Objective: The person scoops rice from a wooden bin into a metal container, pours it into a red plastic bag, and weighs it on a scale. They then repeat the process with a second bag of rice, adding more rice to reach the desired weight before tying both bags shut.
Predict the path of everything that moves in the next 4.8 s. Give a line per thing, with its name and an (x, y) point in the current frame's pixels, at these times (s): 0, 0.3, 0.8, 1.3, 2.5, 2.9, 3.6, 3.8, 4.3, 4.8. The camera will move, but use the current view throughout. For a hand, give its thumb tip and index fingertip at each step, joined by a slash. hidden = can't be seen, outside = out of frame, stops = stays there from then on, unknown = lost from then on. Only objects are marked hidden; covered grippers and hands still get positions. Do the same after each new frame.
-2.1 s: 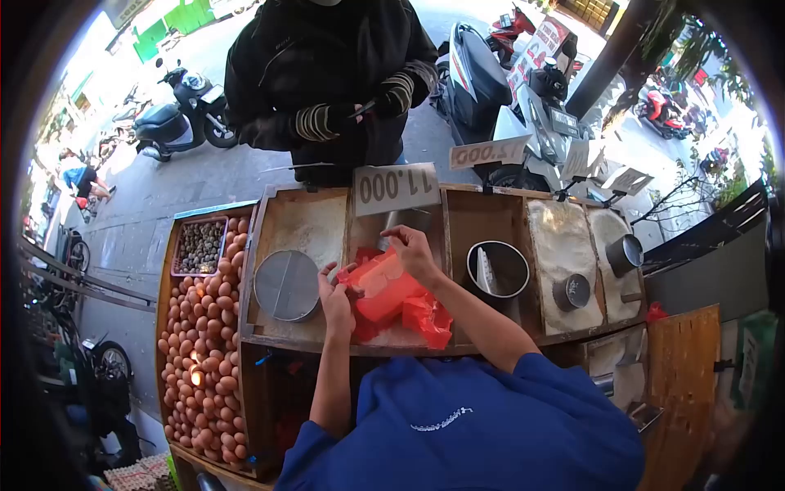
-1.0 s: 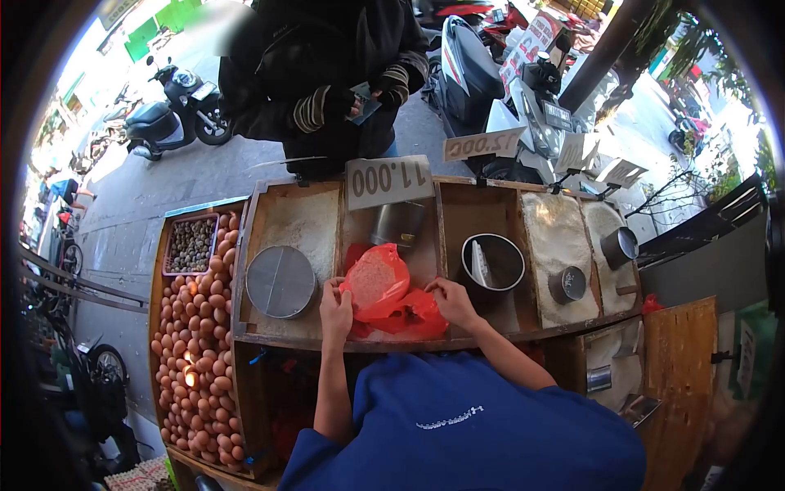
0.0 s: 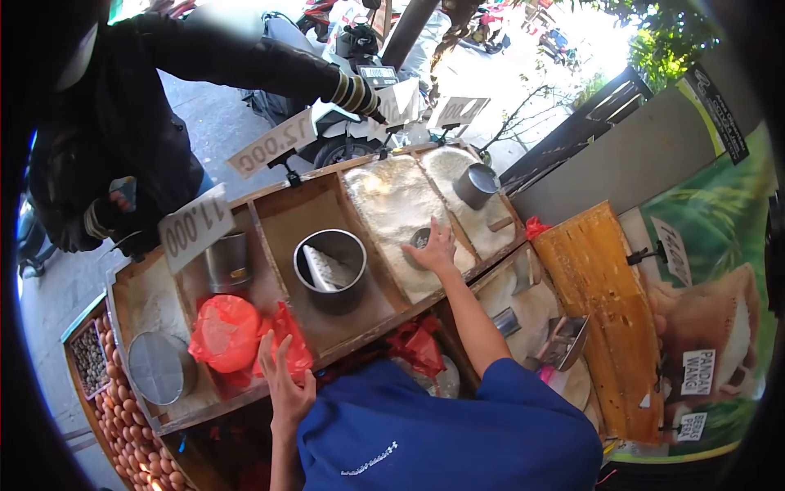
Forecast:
small metal measuring cup: (423, 244) (428, 239) (459, 228) (500, 209) (457, 199) (460, 192) stops
large metal measuring cup: (476, 185) (476, 185) (476, 185) (483, 181) (408, 203) stops
left hand: (305, 372)/(291, 339) (371, 316)/(367, 293) (481, 185)/(480, 162) (492, 188)/(502, 164) (436, 207)/(422, 171) stops
right hand: (407, 246)/(436, 217) (424, 244)/(436, 215) (461, 234)/(470, 204) (502, 208)/(519, 193) (445, 188)/(452, 192) (475, 201)/(459, 186) (479, 226)/(474, 230) (474, 225)/(466, 228) (479, 216)/(468, 214) (478, 217)/(470, 220)

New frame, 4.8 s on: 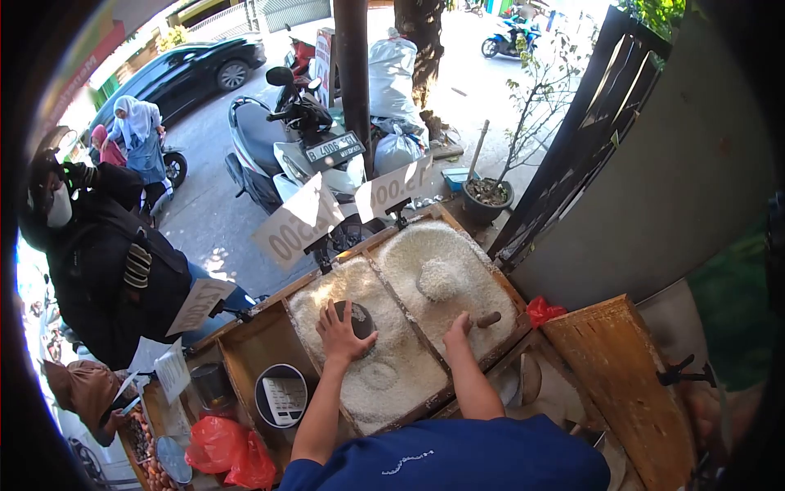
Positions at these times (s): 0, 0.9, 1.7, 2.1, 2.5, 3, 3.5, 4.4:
small metal measuring cup: (438, 281) (438, 281) (438, 281) (438, 281) (438, 281) (438, 281) (434, 281) (371, 312)
wooden leveling stick: (488, 319) (486, 317) (436, 275) (421, 285) (439, 322) (467, 335) stops
left hand: (374, 335)/(348, 300) (373, 335)/(347, 300) (373, 334)/(347, 299) (315, 369)/(304, 355) (267, 467)/(258, 462) (203, 438)/(193, 438) (201, 430)/(195, 425) (181, 463)/(174, 459)
right hand: (464, 309)/(458, 310) (500, 311)/(510, 305) (447, 298)/(453, 290) (434, 306)/(439, 301) (466, 317)/(470, 310) (442, 295)/(457, 264) (420, 300)/(428, 253) (371, 331)/(339, 271)

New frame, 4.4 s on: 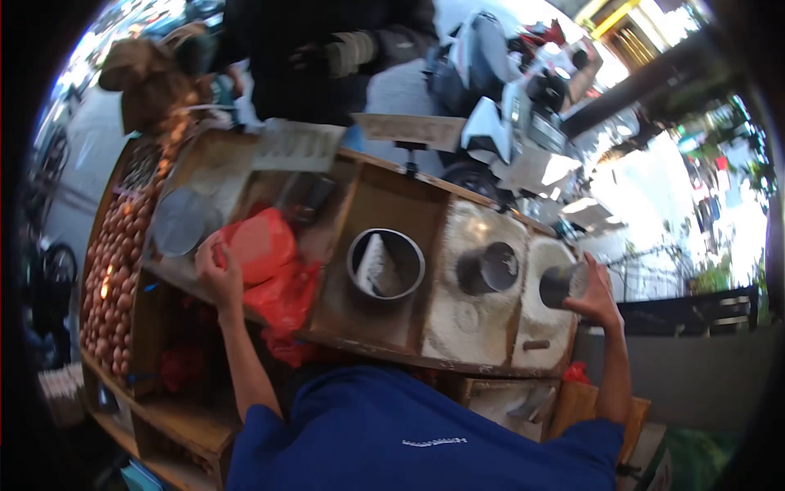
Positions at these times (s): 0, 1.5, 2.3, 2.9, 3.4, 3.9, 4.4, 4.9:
red plastic bag of rice: (266, 264) (242, 268) (240, 261) (257, 273) (250, 269) (248, 267) stops
small metal measuring cup: (563, 286) (230, 232) (240, 233) (247, 245) (254, 241) (252, 245) (252, 238) (266, 238)
left hand: (223, 246)/(218, 234) (203, 259)/(189, 243) (241, 280)/(240, 276) (228, 254)/(224, 253) (220, 260)/(219, 255) (220, 262)/(222, 255) (210, 264)/(206, 243) (199, 260)/(204, 239)
right hand: (570, 301)/(588, 250) (221, 254)/(206, 199) (230, 253)/(217, 204) (245, 264)/(220, 219) (251, 262)/(230, 219) (240, 265)/(222, 231) (229, 244)/(226, 227) (244, 250)/(263, 216)

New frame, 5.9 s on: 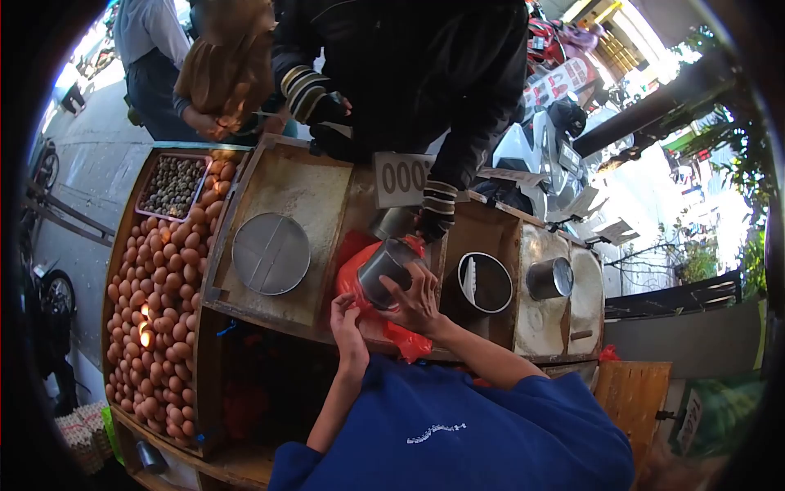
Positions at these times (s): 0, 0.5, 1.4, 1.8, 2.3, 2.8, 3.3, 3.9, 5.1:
red plastic bag of rice: (374, 292) (383, 288) (357, 298) (330, 300) (330, 295) (330, 291) (384, 290) (386, 287) (392, 284)
small metal measuring cup: (388, 274) (430, 255) (474, 241) stops
left hand: (355, 307)/(352, 295) (355, 302)/(350, 290) (338, 289)/(328, 279) (305, 298)/(298, 286) unknown
right hand: (383, 305)/(386, 275) (421, 283)/(460, 250) (593, 279)/(586, 280) (579, 279)/(573, 276) unknown

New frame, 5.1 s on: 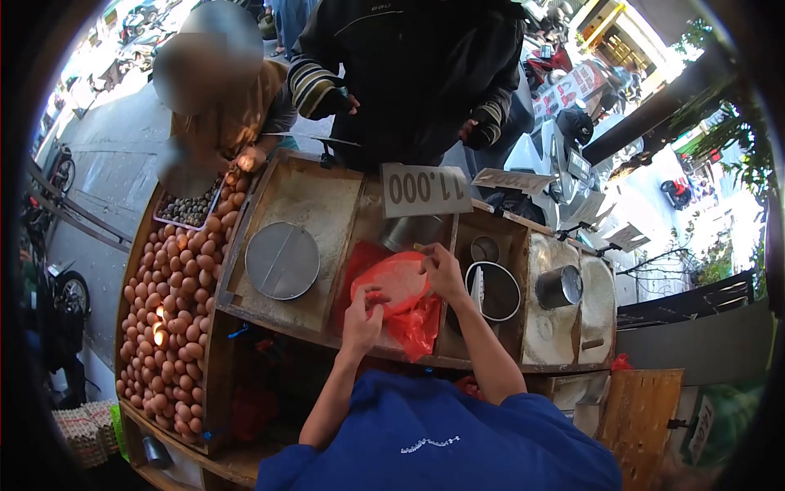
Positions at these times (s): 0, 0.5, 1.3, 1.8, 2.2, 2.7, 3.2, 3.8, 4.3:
empty red plastic bag: hidden hidden hidden hidden hidden (393, 382) (391, 381) (393, 395) (410, 405)
left hand: (380, 305)/(376, 287) (382, 275)/(386, 280) (353, 293)/(357, 286) (400, 335)/(394, 328) (390, 333)/(387, 324) (402, 396)/(378, 395) (424, 408)/(416, 404) (435, 426)/(419, 427) (383, 406)/(372, 405)
right hand: (427, 258)/(424, 249) (405, 251)/(403, 251) (419, 268)/(414, 264) (433, 350)/(438, 335) (476, 318)/(471, 315) (456, 399)/(458, 383) (463, 391)/(464, 384) (426, 406)/(422, 414) (458, 388)/(457, 387)

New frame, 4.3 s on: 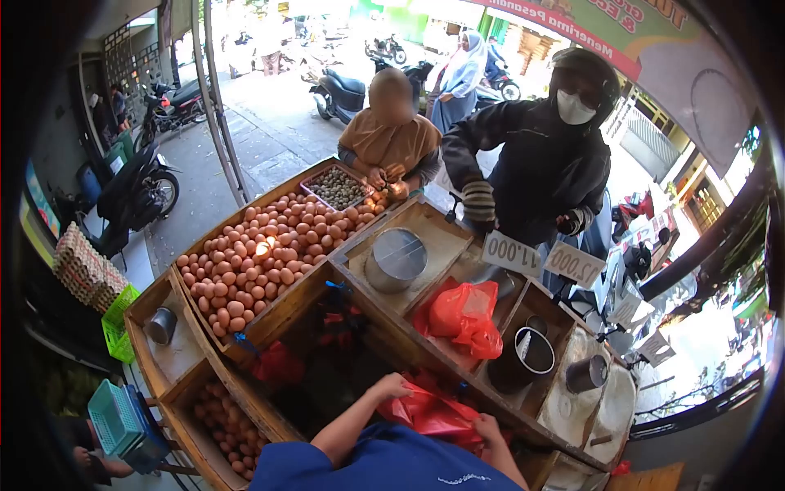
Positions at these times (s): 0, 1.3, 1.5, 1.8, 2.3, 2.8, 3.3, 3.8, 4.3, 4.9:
empty red plastic bag: (432, 412) (426, 389) (422, 385) (404, 391) (376, 332) (355, 343) (395, 361) (375, 357) (389, 335) (442, 305)
left hand: (413, 394)/(403, 393) (431, 365)/(424, 372) (425, 370)/(419, 375) (399, 375)/(406, 373) (297, 255)/(300, 246) (305, 305)/(291, 276) (386, 333)/(386, 325) (403, 353)/(395, 348) (337, 350)/(331, 346) (455, 317)/(449, 306)
right hand: (476, 420)/(475, 421) (450, 382)/(448, 382) (442, 395)/(443, 386) (432, 405)/(432, 393) (514, 366)/(476, 323) (424, 313)/(410, 316) (425, 341)/(413, 342) (400, 334)/(398, 333) (436, 288)/(446, 300) (452, 327)/(446, 320)

